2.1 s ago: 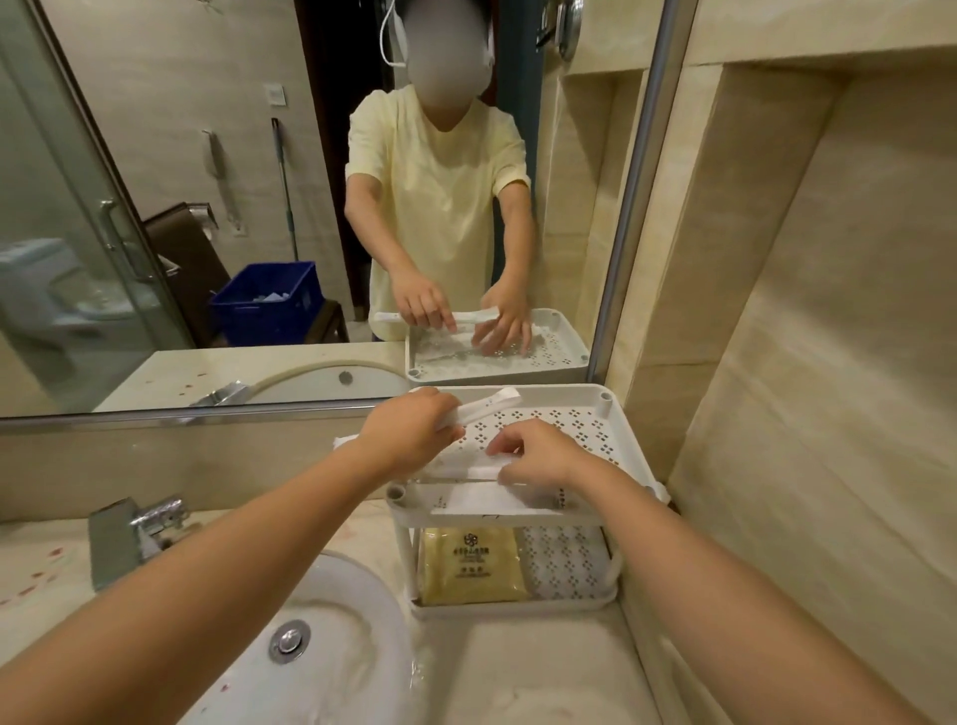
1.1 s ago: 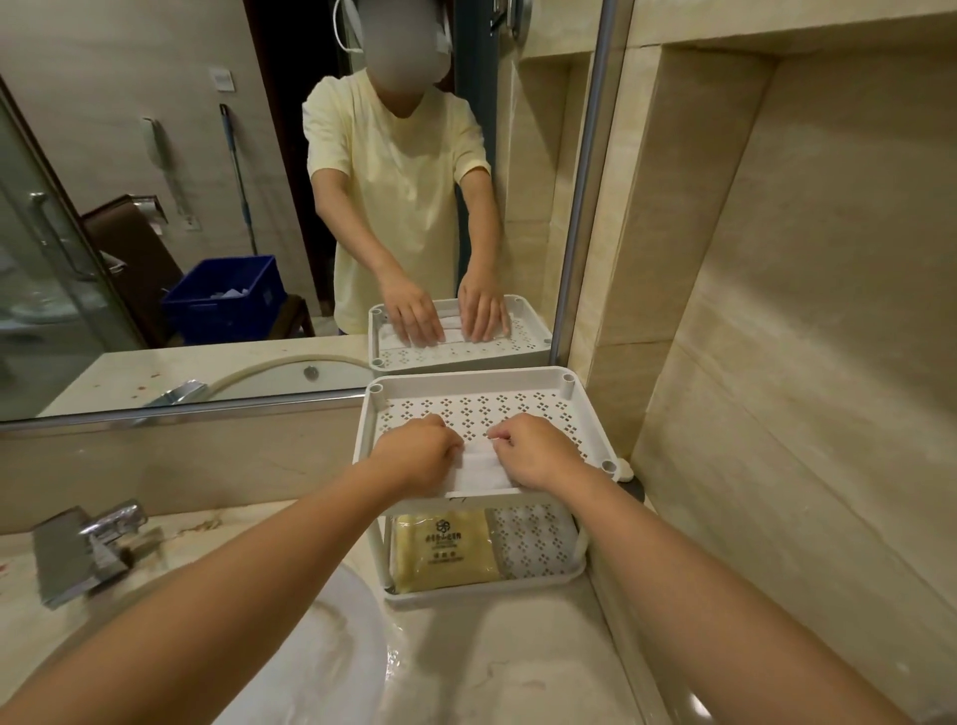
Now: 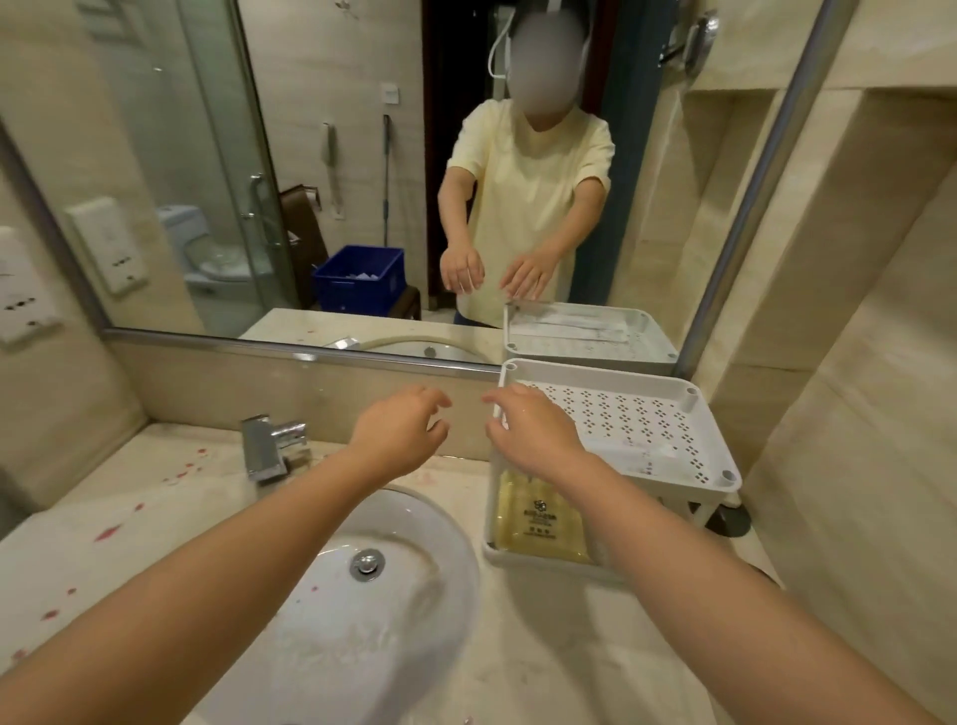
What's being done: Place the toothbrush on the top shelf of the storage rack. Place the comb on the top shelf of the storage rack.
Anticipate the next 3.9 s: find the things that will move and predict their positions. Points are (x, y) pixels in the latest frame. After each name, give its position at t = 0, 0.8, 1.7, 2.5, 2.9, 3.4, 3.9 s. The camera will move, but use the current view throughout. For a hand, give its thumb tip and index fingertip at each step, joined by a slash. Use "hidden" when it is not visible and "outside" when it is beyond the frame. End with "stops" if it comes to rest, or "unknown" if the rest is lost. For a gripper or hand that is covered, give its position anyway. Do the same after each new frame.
left hand: (449, 414)/(451, 394) outside unknown
right hand: (493, 415)/(484, 391) outside unknown

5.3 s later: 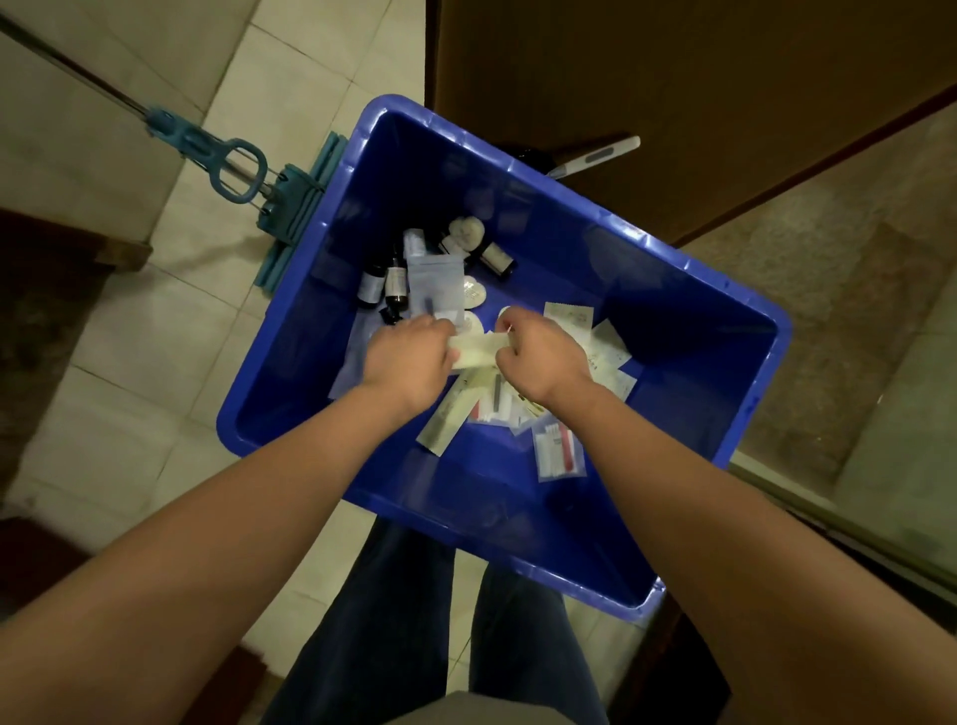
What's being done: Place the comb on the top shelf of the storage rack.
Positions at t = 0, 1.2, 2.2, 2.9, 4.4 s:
long pale yellow comb packet: (474, 350) (453, 342) (866, 514) outside hidden
long pale yellow comb packet: (456, 408) (459, 399) (830, 637) outside hidden
left hand: (452, 342)/(448, 330) (421, 349)/(419, 347) (839, 512)/(859, 511) outside unknown
right hand: (509, 350)/(500, 333) (496, 387)/(477, 382) (899, 676)/(848, 605) outside unknown

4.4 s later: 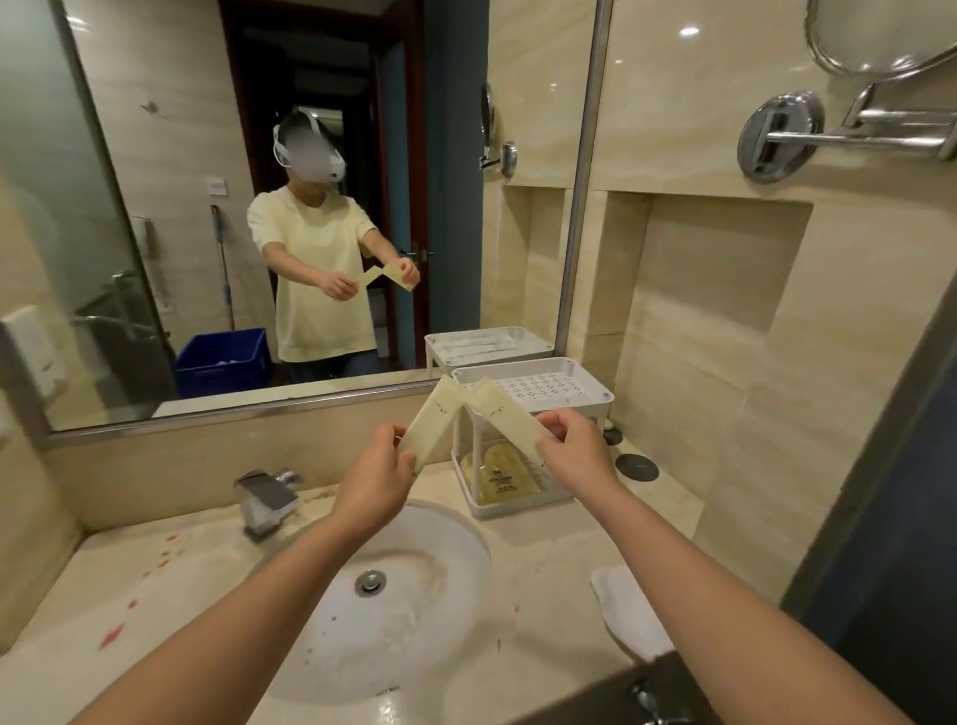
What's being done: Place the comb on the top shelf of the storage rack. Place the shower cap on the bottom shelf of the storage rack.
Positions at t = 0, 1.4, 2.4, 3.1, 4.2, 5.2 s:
long pale yellow comb packet: (428, 426) (516, 348) (528, 369) (529, 376) (522, 393) hidden
long pale yellow comb packet: (514, 423) (525, 368) (530, 376) (530, 380) (523, 396) hidden
left hand: (413, 448)/(409, 433) (483, 366)/(490, 362) (500, 385)/(508, 383) (505, 388)/(503, 386) (269, 583)/(253, 555) unknown
right hand: (544, 436)/(532, 423) (525, 375)/(511, 380) (531, 377)/(516, 373) (527, 384)/(515, 385) (318, 546)/(292, 520) unknown

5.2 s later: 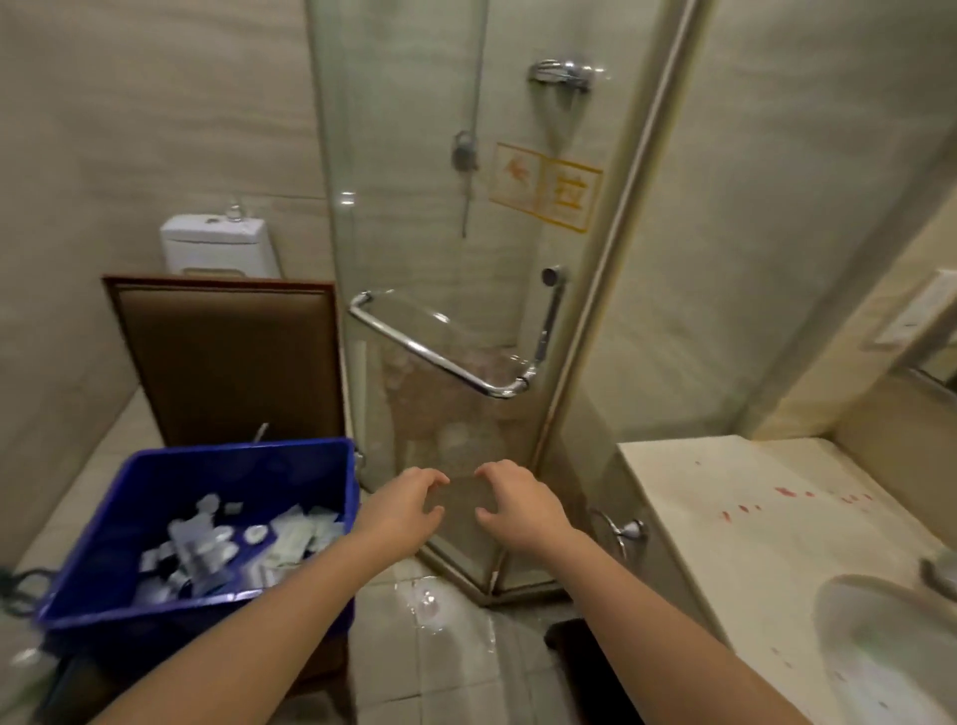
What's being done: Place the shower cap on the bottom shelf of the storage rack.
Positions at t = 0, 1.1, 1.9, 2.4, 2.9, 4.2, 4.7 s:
bunch of cream shower cap packets: (295, 538) (295, 538) (295, 538) (295, 538) (310, 535) (280, 493) (308, 438)
left hand: (446, 502)/(449, 471) (280, 493)/(273, 472) (244, 516)/(253, 500) (280, 545)/(284, 520) (308, 549)/(295, 519) (272, 467)/(282, 483) (302, 445)/(317, 430)
right hand: (474, 505)/(475, 468) (326, 466)/(309, 450) (294, 496)/(303, 480) (306, 532)/(324, 512) (315, 547)/(331, 525) (292, 474)/(284, 474) (307, 451)/(319, 426)

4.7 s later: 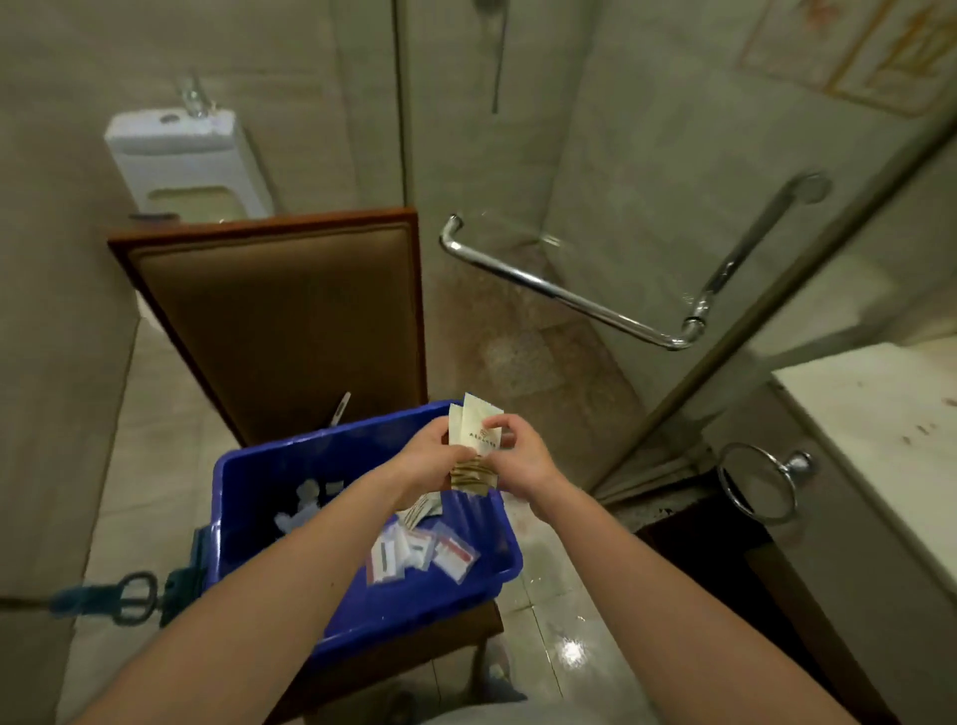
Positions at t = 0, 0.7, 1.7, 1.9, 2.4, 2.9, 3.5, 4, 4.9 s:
bunch of cream shower cap packets: (474, 442) (711, 525) outside outside outside outside outside outside outside
left hand: (477, 456)/(474, 427) (681, 550)/(694, 483) outside outside outside outside outside outside outside
right hand: (482, 461)/(482, 425) (702, 553)/(756, 513) outside outside outside outside outside outside outside

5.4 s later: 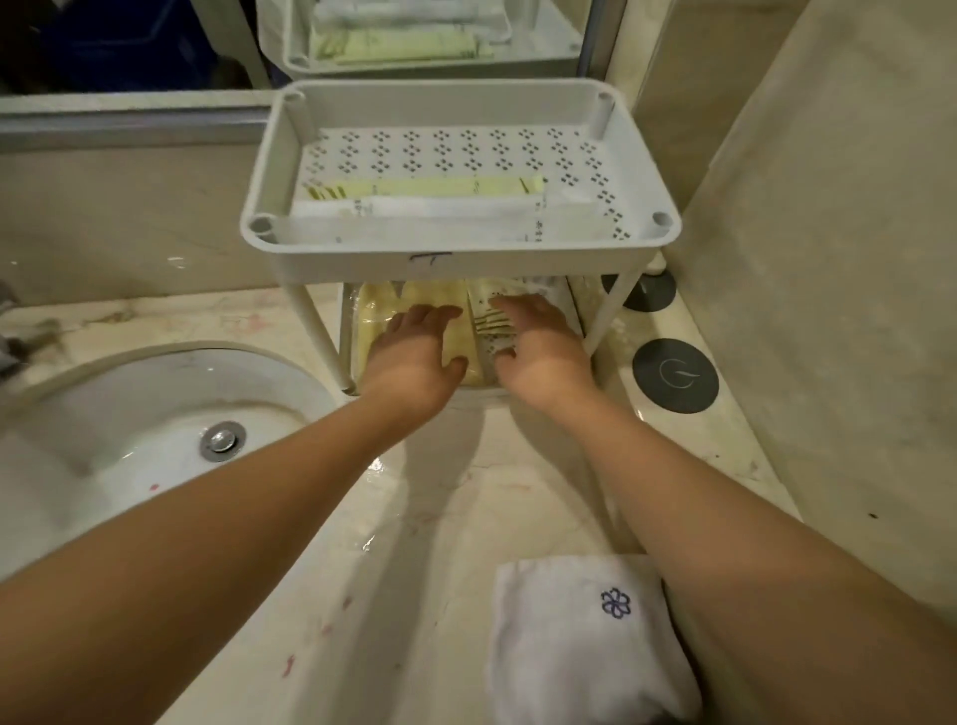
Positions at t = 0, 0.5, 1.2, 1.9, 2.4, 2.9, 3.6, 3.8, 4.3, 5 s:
left hand: (462, 354)/(457, 303) (360, 447)/(342, 379) outside unknown
right hand: (497, 347)/(493, 295) (416, 421)/(387, 363) outside unknown

